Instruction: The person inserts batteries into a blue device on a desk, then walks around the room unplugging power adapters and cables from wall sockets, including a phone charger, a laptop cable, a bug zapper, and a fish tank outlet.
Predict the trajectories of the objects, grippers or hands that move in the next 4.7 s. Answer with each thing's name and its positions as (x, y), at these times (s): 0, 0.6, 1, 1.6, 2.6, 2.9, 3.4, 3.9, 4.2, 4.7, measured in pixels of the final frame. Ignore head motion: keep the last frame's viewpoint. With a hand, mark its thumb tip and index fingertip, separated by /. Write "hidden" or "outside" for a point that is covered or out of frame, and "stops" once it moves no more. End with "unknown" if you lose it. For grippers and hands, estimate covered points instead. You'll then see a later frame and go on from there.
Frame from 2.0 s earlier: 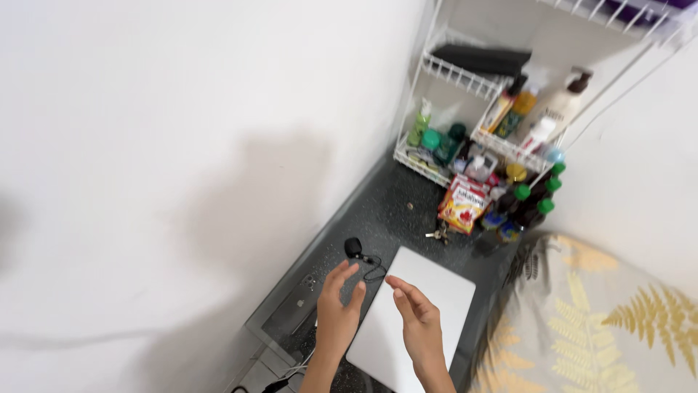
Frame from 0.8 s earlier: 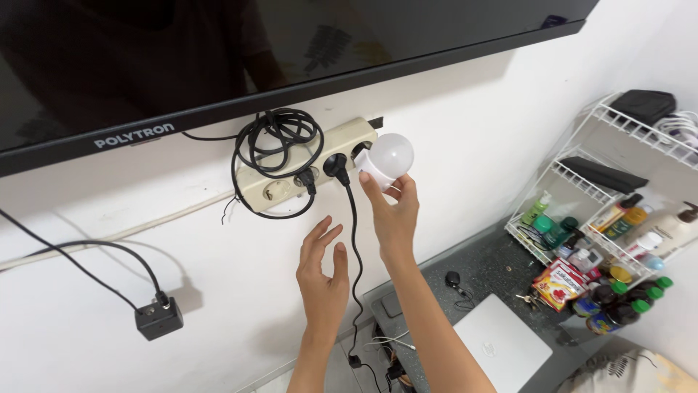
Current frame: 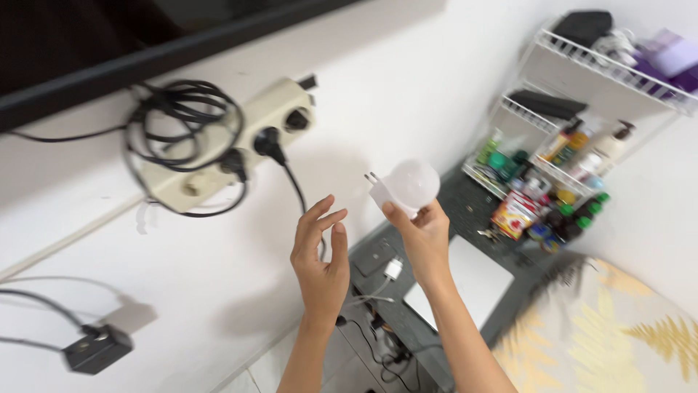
white plug-in light bulb: (407, 187) (478, 290) (438, 276) (417, 260) (413, 251) stops
black laptop power cable: (300, 196) (300, 196) (300, 196) (300, 196) (300, 196) (300, 196) (300, 196) (305, 245) (308, 242) (314, 240)
left hand: (340, 223)/(345, 214) (402, 293)/(407, 291) (405, 283)/(409, 282) (397, 268)/(399, 264) (402, 266)/(410, 258) (352, 266)/(360, 257) (234, 207)/(192, 182) (233, 170)/(206, 150) (234, 165)/(211, 152) (232, 168)/(209, 156)
right hand: (388, 205)/(397, 192) (459, 298)/(491, 281) (421, 273)/(448, 264) (405, 260)/(424, 244) (416, 223)/(415, 221) (382, 200)/(381, 194) (278, 152)/(288, 146) (260, 123)/(277, 139) (258, 125)/(281, 146) (259, 127)/(283, 145)

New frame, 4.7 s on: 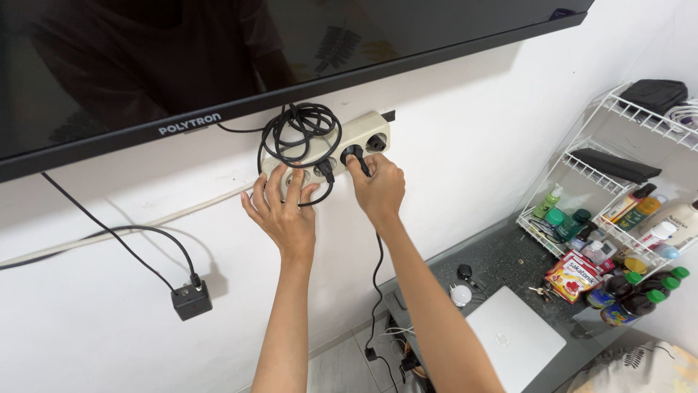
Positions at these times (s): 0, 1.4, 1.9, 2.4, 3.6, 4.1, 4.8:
black laptop power cable: (381, 251) (380, 253) (438, 308) (485, 380) outside outside outside
left hand: (315, 185)/(301, 172) (316, 189)/(307, 178) (309, 227)/(290, 206) (458, 372)/outside outside outside outside
right hand: (346, 153)/(361, 171) (358, 166)/(371, 185) (438, 252)/(443, 263) (495, 337)/(491, 348) outside outside outside

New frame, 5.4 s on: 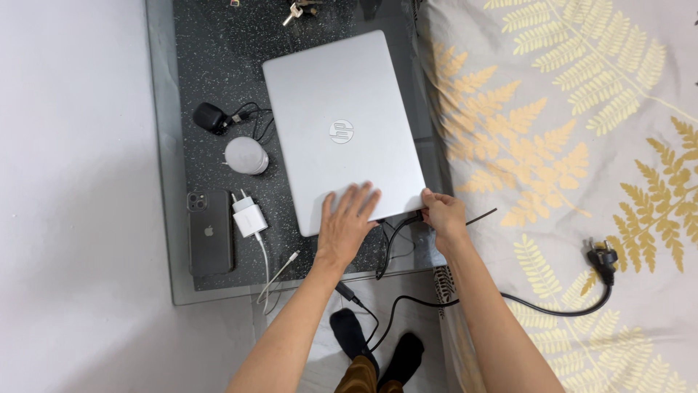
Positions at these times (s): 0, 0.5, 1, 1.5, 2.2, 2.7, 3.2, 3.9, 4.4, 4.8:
black laptop power cable: (420, 302) (428, 302) (478, 295) (480, 295) (509, 294) (497, 292) (488, 288) (489, 287) (494, 288) (498, 291)
left hand: (369, 225)/(379, 189) (373, 214)/(395, 194) (365, 202)/(390, 180) (364, 191)/(388, 172) (363, 194)/(389, 172) (357, 206)/(383, 189) (354, 215)/(386, 193) (346, 215)/(381, 201) (339, 221)/(378, 202) (409, 257)/(423, 240)
right hand: (423, 185)/(419, 195) (423, 187)/(417, 197) (415, 203)/(409, 208) (413, 197)/(413, 203) (455, 242)/(442, 243) (427, 187)/(410, 200) (431, 189)/(413, 200) (438, 193)/(416, 199) (440, 198)/(420, 202) (572, 268)/(547, 267)

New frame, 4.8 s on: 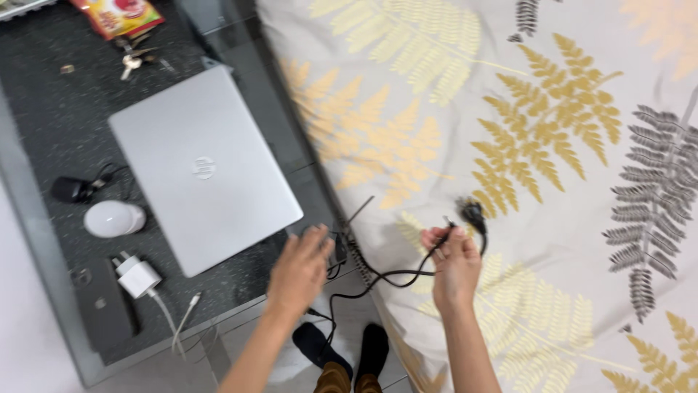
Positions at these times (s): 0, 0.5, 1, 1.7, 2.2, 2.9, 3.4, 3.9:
black laptop power cable: (393, 273) (430, 273) (430, 273) (430, 273) hidden hidden hidden hidden
left hand: (324, 263)/(332, 243) (389, 304)/(388, 267) (429, 299)/(424, 267) outside outside outside outside unknown
right hand: (460, 229)/(442, 234) (469, 258)/(459, 257) (540, 356)/(527, 343) outside outside outside outside outside

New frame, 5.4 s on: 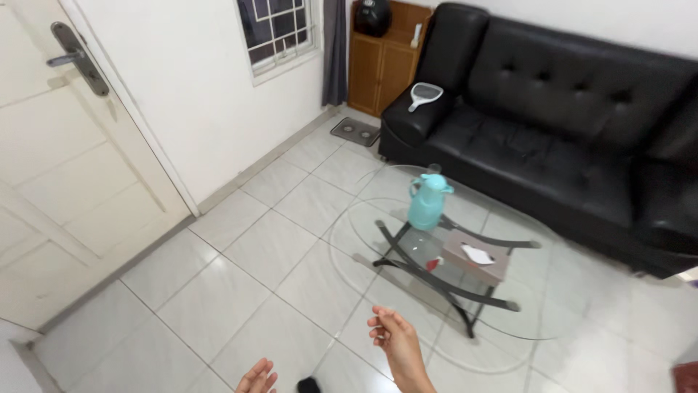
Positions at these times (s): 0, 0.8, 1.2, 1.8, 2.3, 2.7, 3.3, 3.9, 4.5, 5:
left hand: (264, 366)/(267, 353) (298, 178)/(304, 178) (294, 151)/(299, 153) (312, 98)/(316, 101) (354, 77)/(358, 80) (370, 72)/(374, 75) (396, 50)/(399, 53) (412, 56)/(417, 53) (413, 64)/(415, 64) (411, 67)/(414, 68)
right hand: (383, 314)/(373, 312) (402, 176)/(398, 175) (369, 135)/(365, 137) (368, 104)/(366, 110) (400, 100)/(399, 104) (409, 72)/(407, 76) (419, 59)/(420, 62) (413, 58)/(425, 57) stops

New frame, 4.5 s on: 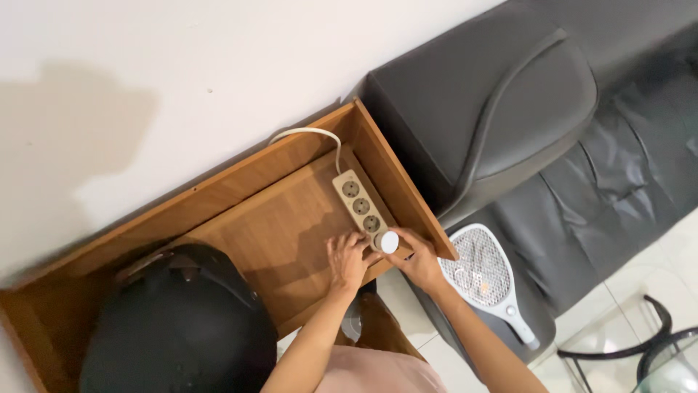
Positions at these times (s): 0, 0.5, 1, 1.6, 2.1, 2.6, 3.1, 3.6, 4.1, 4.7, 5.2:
white bug zapper racket head: (481, 272) (481, 272) (481, 272) (481, 272) (481, 272) (481, 272) (479, 279) (496, 286) (623, 309) outside outside
white plug-in bug zapper handle: (387, 241) (387, 244) (405, 247) (497, 356) outside outside outside outside outside outside outside
left hand: (384, 251)/(371, 234) (382, 253)/(371, 237) (378, 252)/(368, 238) (397, 306)/(400, 299) (467, 359)/(471, 354) (530, 377)/(523, 367) (528, 330)/(501, 333) (537, 328)/(523, 329) (618, 337)/(599, 341) outside outside
right hand: (384, 255)/(391, 230) (388, 262)/(393, 234) (402, 264)/(417, 237) (511, 361)/(500, 350) outside outside outside outside outside outside outside

